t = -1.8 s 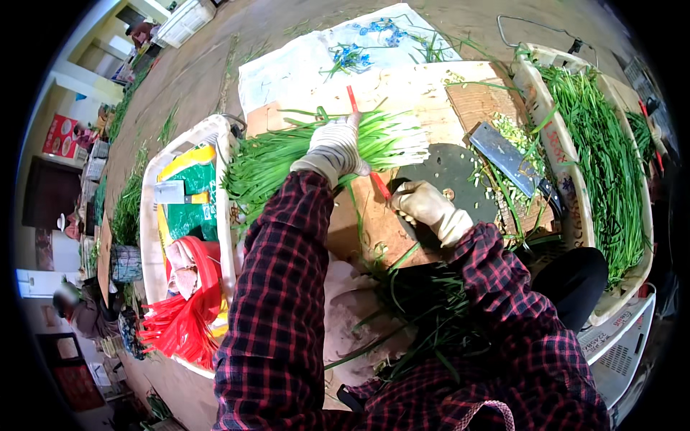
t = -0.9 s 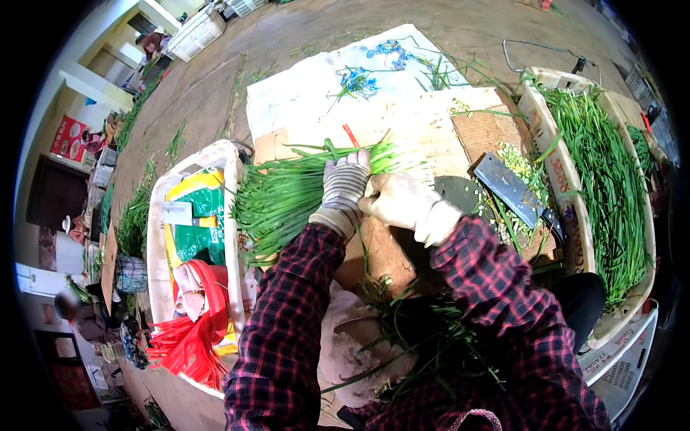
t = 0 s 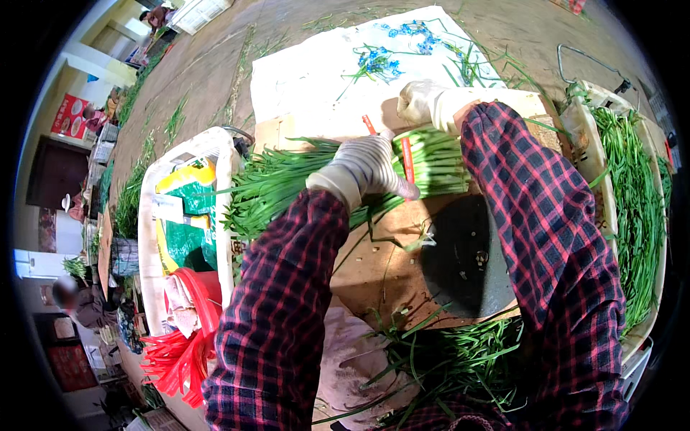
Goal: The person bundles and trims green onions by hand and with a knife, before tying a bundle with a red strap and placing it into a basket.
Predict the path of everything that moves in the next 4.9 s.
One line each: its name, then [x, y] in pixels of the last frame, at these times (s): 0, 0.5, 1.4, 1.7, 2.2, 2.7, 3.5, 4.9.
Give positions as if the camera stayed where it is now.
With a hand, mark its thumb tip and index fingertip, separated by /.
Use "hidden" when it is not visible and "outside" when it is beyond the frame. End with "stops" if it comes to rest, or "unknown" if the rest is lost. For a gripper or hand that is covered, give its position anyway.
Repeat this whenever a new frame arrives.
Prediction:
bundle of green onions: [340, 178] [345, 204] [340, 168] [338, 164] [370, 268] [372, 246] [369, 251] [363, 265]
red strap: [408, 159] [394, 151] [388, 108] [386, 102] [470, 307] [452, 288] [419, 254] [443, 252]
left hand: [415, 197]/[389, 140] [424, 217]/[408, 161] [416, 167]/[406, 123] [417, 171]/[402, 131] [454, 291]/[447, 234] [424, 260]/[424, 214] [452, 257]/[429, 219] [436, 238]/[426, 228]
right hand: [406, 108]/[411, 110] [381, 138]/[394, 114] [376, 101]/[388, 90] [386, 87]/[393, 85] [466, 231]/[471, 229] [436, 263]/[431, 257] [433, 282]/[431, 276] [440, 232]/[450, 225]

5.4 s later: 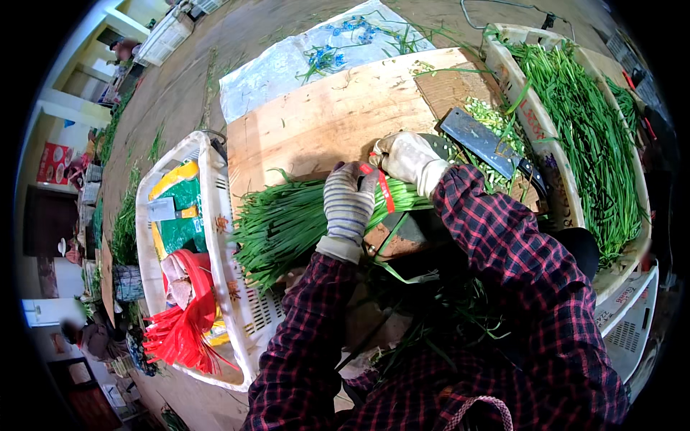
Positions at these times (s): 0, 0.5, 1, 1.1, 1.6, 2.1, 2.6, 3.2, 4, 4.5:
bundle of green onions: [323, 211] [332, 210] [341, 216] [345, 211] [334, 214] [337, 217] [338, 199] [395, 140] [385, 149] [383, 149]
red strap: [384, 185] [388, 209] [383, 197] [385, 197] [385, 201] [384, 206] hidden hidden hidden hidden
cleaver with black handle: [487, 145] [487, 145] [487, 145] [487, 145] [487, 145] [487, 145] [473, 141] [520, 117] [497, 125] [471, 113]
left hand: [373, 172]/[364, 170] [381, 197]/[380, 190] [374, 186]/[364, 181] [378, 189]/[367, 191] [379, 189]/[372, 191] [404, 203]/[388, 167] [397, 215]/[385, 150] [462, 156]/[440, 103] [472, 155]/[450, 112] [464, 150]/[446, 111]
right hand: [370, 159]/[373, 157] [362, 169]/[364, 160] [397, 177]/[407, 177] [393, 207]/[408, 196] [394, 188]/[398, 187] [460, 147]/[462, 134] [512, 172]/[512, 166] [539, 160]/[542, 164] [519, 163]/[521, 167] [487, 156]/[487, 155]

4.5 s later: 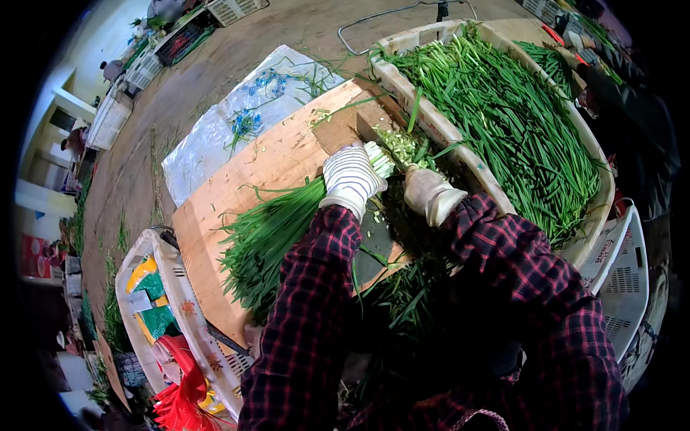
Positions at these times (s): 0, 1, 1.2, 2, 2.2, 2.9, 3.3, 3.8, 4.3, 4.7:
bundle of green onions: [304, 210] [233, 269] [260, 261] [321, 255] [321, 267] [327, 283] [353, 254] [358, 250] [359, 250] [364, 251]
red strap: hidden [230, 280] [305, 283] [341, 273] [337, 285] [346, 301] [369, 303] [389, 305] [389, 305] [393, 314]
cleaver with black handle: [383, 145] [395, 164] stops
left hand: [380, 186]/[356, 154] [258, 288]/[230, 226] [274, 295]/[274, 248] [329, 295]/[357, 268] [323, 312]/[352, 280] [351, 317]/[364, 289] [398, 314]/[369, 294] [406, 317]/[375, 302] [411, 319]/[363, 299] [410, 326]/[366, 306]
right hand: [408, 183]/[409, 181] [407, 269]/[386, 252] [403, 261]/[347, 268] [442, 313]/[437, 307] [396, 310]/[419, 302] [453, 313]/[457, 293] [368, 321]/[371, 292] [327, 248]/[340, 253] [330, 210]/[334, 213] [334, 173]/[340, 183]

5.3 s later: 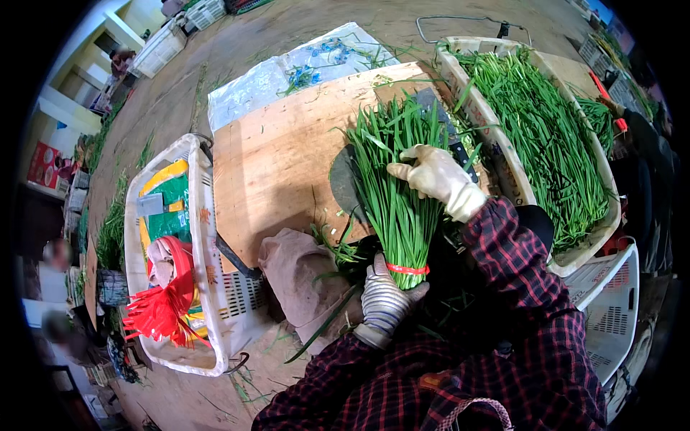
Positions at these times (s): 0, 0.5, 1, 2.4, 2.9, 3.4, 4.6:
bundle of green onions: [401, 196] [396, 208] [401, 206] [378, 201] [372, 188] [385, 190] [375, 190]
red strap: [408, 269] [414, 262] [418, 249] [387, 218] [380, 184] [392, 195] [397, 195]
left hand: [426, 289]/[377, 253] [391, 253]/[404, 248] [394, 245]/[423, 243] [346, 227]/[401, 225] [351, 216]/[396, 200] [363, 209]/[410, 198] [370, 202]/[410, 199]
right hand: [390, 171]/[405, 168] [386, 189]/[402, 199] [399, 174]/[412, 186] [436, 257]/[422, 264] [447, 276]/[452, 245] [433, 243]/[438, 232] [441, 252]/[444, 240]

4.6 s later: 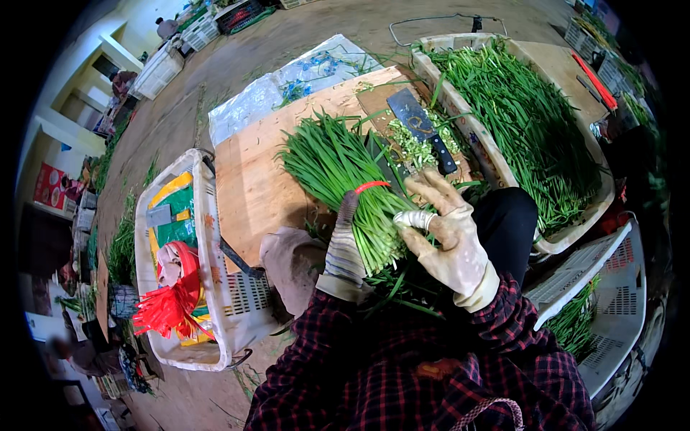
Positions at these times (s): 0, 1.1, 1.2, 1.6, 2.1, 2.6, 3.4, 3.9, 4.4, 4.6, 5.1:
bundle of green onions: [350, 183] [353, 184] [357, 178] [324, 169] [281, 166] [301, 168] [345, 183] [357, 204] [378, 188] [401, 182] [546, 195]
red strap: [371, 185] [377, 194] [383, 192] [337, 174] [274, 158] [302, 155] [369, 227] [374, 252] [375, 255] [375, 229] [501, 245]
left hand: [345, 193]/[385, 189] [361, 196]/[392, 198] [363, 195]/[395, 198] [315, 184]/[360, 173] [265, 180]/[298, 162] [286, 168]/[325, 152] [342, 234]/[382, 221] [349, 228]/[369, 222] [355, 233]/[376, 211] [358, 200]/[386, 195] [520, 204]/[523, 215]
right hand: [411, 230]/[410, 218] [423, 218]/[423, 213] [426, 219]/[424, 213] [463, 262]/[465, 257] [499, 284]/[494, 276] [405, 238]/[407, 195] [399, 200]/[375, 214] [366, 252]/[379, 218] [396, 252]/[409, 209] [417, 257]/[435, 222] [497, 264]/[514, 220]

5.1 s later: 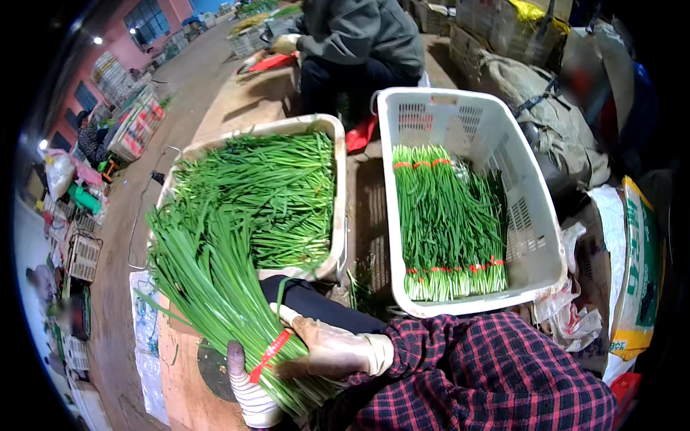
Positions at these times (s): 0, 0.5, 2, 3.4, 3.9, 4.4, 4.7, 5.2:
bundle of green onions: [235, 307] [283, 251] [423, 225] [376, 218] stops
red strap: [270, 354] [301, 317] [420, 271] hidden hidden hidden hidden hidden
loose bunch of green onions: hidden hidden hidden [232, 245] [232, 245] [242, 240] [249, 239] [240, 224]
left hand: [228, 344]/[261, 314] [282, 288]/[292, 267] [306, 282]/[301, 261] [275, 259]/[279, 249] [264, 253]/[265, 245] [251, 254]/[257, 257] [260, 250]/[278, 257] [251, 222]/[266, 224]
right hand: [278, 370]/[274, 309] [308, 335]/[307, 275] [411, 272]/[409, 275] [295, 265]/[280, 239] [279, 263]/[279, 246] [283, 237]/[287, 224] [282, 233]/[284, 221] [284, 240]/[273, 205]

